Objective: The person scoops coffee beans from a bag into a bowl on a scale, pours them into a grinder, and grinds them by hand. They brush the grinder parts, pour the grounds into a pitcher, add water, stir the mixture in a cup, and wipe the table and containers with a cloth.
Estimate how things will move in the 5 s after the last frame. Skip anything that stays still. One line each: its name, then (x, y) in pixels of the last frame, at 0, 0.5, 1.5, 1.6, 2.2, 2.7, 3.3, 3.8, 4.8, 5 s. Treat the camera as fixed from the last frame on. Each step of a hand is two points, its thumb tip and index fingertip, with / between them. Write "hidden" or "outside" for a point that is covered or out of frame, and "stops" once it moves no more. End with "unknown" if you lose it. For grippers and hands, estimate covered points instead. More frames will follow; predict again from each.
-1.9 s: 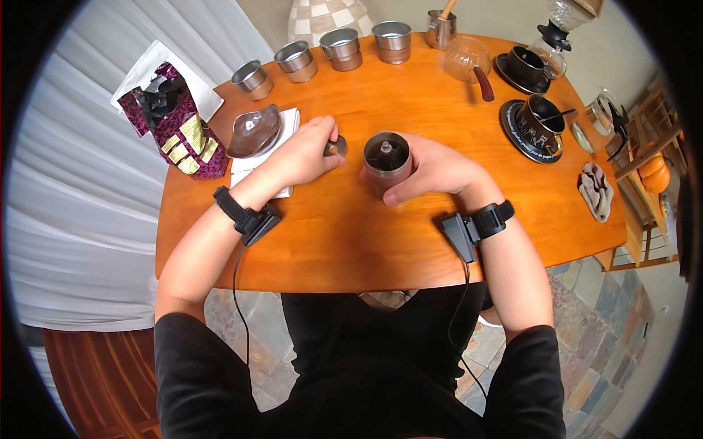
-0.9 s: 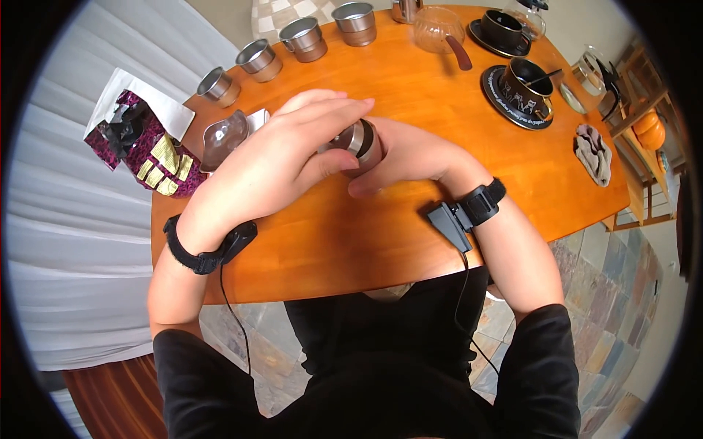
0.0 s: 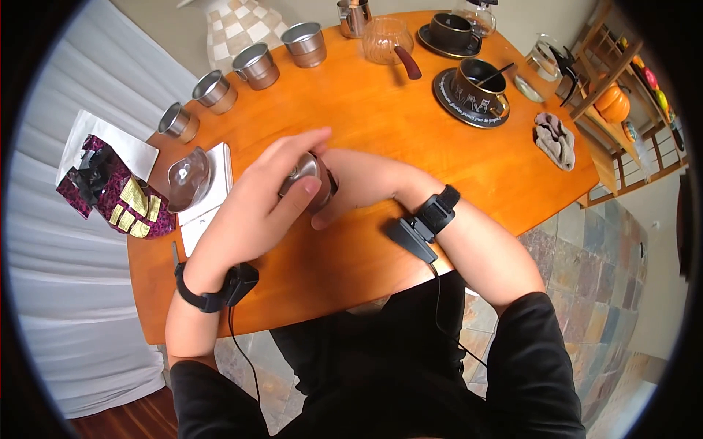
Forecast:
round steel grinder lid: (301, 176) (265, 81) (251, 110) (258, 109) (272, 118) (272, 109) (307, 107) (263, 140) (252, 108) (276, 111)
steel grinder body with brown grip: (315, 183) (285, 105) (283, 136) (287, 135) (296, 150) (290, 137) (300, 144) (288, 171) (278, 132) (295, 137)
steel grinder catch cup: hidden (312, 147) (308, 169) (312, 169) (319, 191) (315, 176) (321, 191) (317, 217) (309, 169) (319, 178)
left hand: (308, 181)/(325, 137) (267, 79)/(286, 66) (275, 90)/(273, 78) (275, 92)/(273, 77) (277, 151)/(321, 96) (308, 116)/(305, 96) (315, 153)/(299, 66) (303, 195)/(306, 123) (307, 109)/(282, 93) (310, 117)/(287, 83)
right hand: (318, 227)/(305, 203) (293, 185)/(286, 148) (287, 206)/(277, 167) (290, 205)/(280, 166) (324, 233)/(290, 205) (302, 214)/(290, 189) (307, 222)/(289, 186) (333, 242)/(293, 229) (282, 200)/(271, 148) (290, 209)/(282, 161)

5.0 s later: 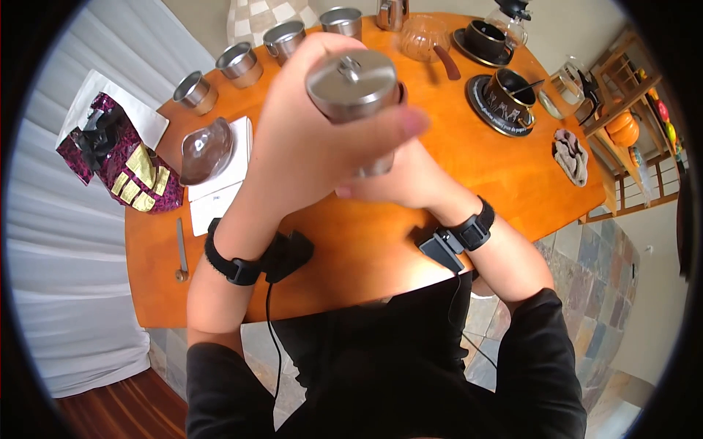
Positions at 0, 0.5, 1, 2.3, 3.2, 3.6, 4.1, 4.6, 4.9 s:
round steel grinder lid: (351, 83) (346, 106) (339, 82) (342, 64) hidden hidden hidden (198, 45) (192, 44)
steel grinder body with brown grip: (360, 115) (357, 147) (351, 119) (352, 103) (273, 60) (282, 64) (270, 66) (239, 58) (230, 55)
steel grinder catch cup: (372, 162) (374, 202) (365, 169) (364, 162) (346, 170) (334, 176) stops
left hand: (394, 97)/(362, 58) (394, 172)/(398, 96) (406, 115)/(376, 69) (392, 105)/(358, 50) (230, 20)/(256, 19) (243, 31)/(286, 26) (236, 32)/(274, 29) (214, 31)/(247, 27) (195, 38)/(225, 30)
right hand: (339, 191)/(332, 140) (393, 243)/(339, 218) (347, 209)/(321, 165) (340, 198)/(326, 160) (339, 210)/(320, 144) (334, 208)/(319, 168) (355, 205)/(322, 143) outside/(372, 4) (377, 5)/(380, 3)

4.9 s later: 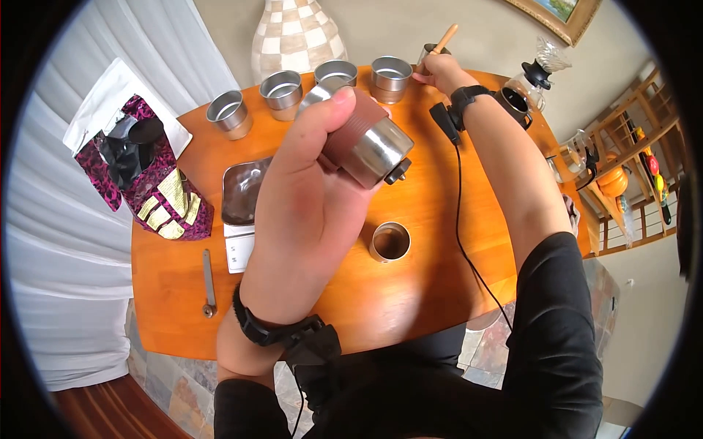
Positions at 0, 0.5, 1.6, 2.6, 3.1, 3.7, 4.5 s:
round steel grinder lid: (315, 101) (329, 92) (292, 76) (246, 69) (231, 67) (251, 66) (339, 108)
steel grinder body with brown grip: (362, 136) (367, 135) (325, 122) (294, 119) (270, 119) (299, 116) (372, 132)
steel milk pitcher: (433, 60) (427, 65) (440, 185) (422, 60) (421, 69) (423, 76) (423, 76)
wooden-handled brush: (443, 42) (441, 42) (480, 209) (448, 46) (445, 60) (440, 57) (476, 133)
left hand: (329, 101)/(350, 97) (335, 98)/(356, 95) (282, 83)/(321, 77) (233, 79)/(280, 68) (202, 85)/(265, 58) (231, 73)/(282, 60) (344, 93)/(365, 97)
right hand: (423, 60)/(423, 57) (423, 61)/(422, 58) (461, 234)/(456, 237) (430, 60)/(422, 65) (420, 78)/(412, 78) (441, 45)/(441, 49) (527, 148)/(518, 148)

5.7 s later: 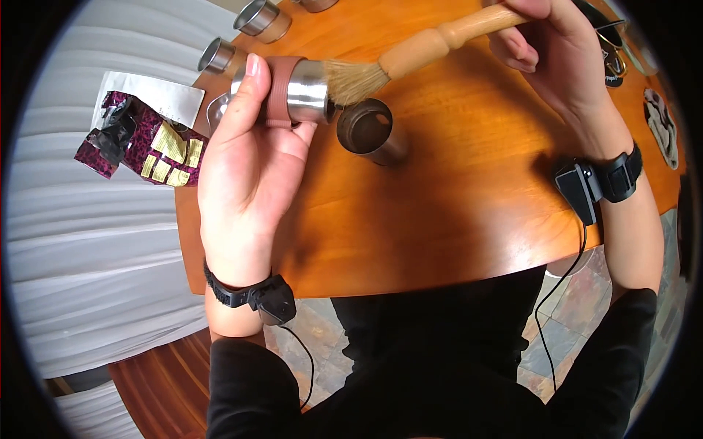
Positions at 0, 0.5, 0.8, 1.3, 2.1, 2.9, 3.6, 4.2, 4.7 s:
steel grinder body with brown grip: (290, 90) (298, 100) (295, 99) (284, 104) (277, 69) (212, 9) (307, 81) (304, 82) (292, 79)
wooden-handled brush: (423, 48) (429, 56) (423, 67) (437, 52) (431, 38) outside (475, 32) (455, 12) outside
left hand: (249, 65)/(268, 61) (249, 72)/(268, 69) (243, 74)/(263, 71) (222, 76)/(261, 69) (214, 43)/(247, 36) (175, 2)/outside (338, 56)/(307, 50) (342, 48)/(319, 35) outside
right hand: outside/(505, 2) outside/(511, 3) (493, 3)/(495, 17) outside/(518, 3) outside outside outside/(525, 4) outside/(520, 1) outside

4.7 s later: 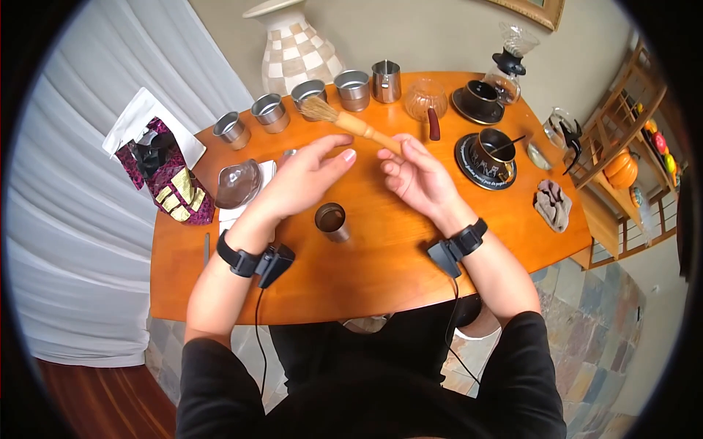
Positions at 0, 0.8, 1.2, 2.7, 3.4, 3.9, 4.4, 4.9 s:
steel grinder catch cup: (332, 222) (332, 222) (332, 222) (332, 222) (325, 204) (334, 149) (340, 161) (343, 164)
wooden-handled brush: (351, 124) (289, 127) (283, 136) (391, 109) (389, 133) (397, 128) (404, 128) (406, 134)
glass pot with red-brown handle: (425, 100) (422, 102) (387, 149) (362, 187) stops
left hand: (347, 155)/(350, 144) (295, 127)/(305, 144) (292, 127)/(298, 147) (295, 220)/(301, 213) (331, 223)/(325, 186) (330, 166)/(336, 130) (329, 174)/(350, 144) (322, 178)/(353, 151)
right hand: (408, 142)/(395, 138) (420, 133)/(423, 125) (410, 202)/(408, 192) (445, 117)/(416, 113) (436, 132)/(405, 127) (448, 130)/(413, 124) (443, 130)/(421, 125) (454, 132)/(429, 131)

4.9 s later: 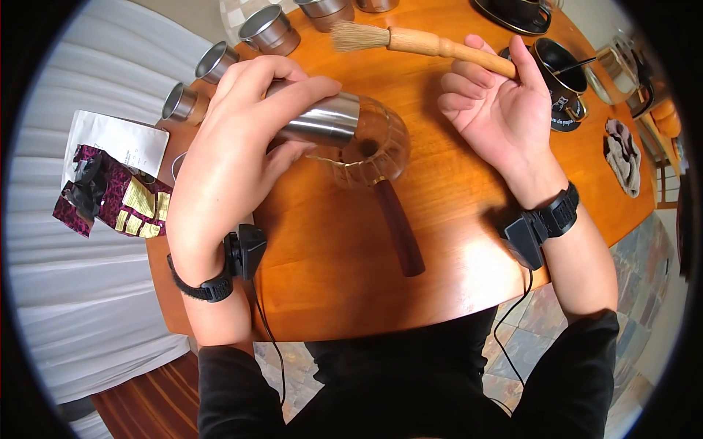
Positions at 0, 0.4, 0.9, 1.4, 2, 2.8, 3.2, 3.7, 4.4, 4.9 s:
steel grinder catch cup: (315, 117) (319, 119) (319, 107) (340, 120) (289, 108) (379, 177) (315, 139) (259, 109) (271, 100) (308, 126)
wooden-handled brush: (424, 44) (424, 41) (426, 41) (409, 62) (412, 99) (460, 80) (410, 70) (459, 38) (406, 63) (410, 101)
left hand: (287, 150)/(326, 90) (295, 155)/(325, 92) (303, 145)/(310, 64) (315, 154)/(344, 89) (306, 171)/(300, 66) (336, 185)/(349, 107) (308, 190)/(316, 90) (208, 90)/(279, 52) (239, 112)/(234, 64) (276, 125)/(267, 93)
right hand: (511, 39)/(468, 36) (510, 39)/(468, 35) (512, 40)/(467, 38) (485, 40)/(435, 47) (471, 50)/(419, 77) (480, 47)/(420, 64) (487, 46)/(427, 52) (517, 53)/(487, 38) (515, 66)/(479, 57) (477, 85)/(422, 81)

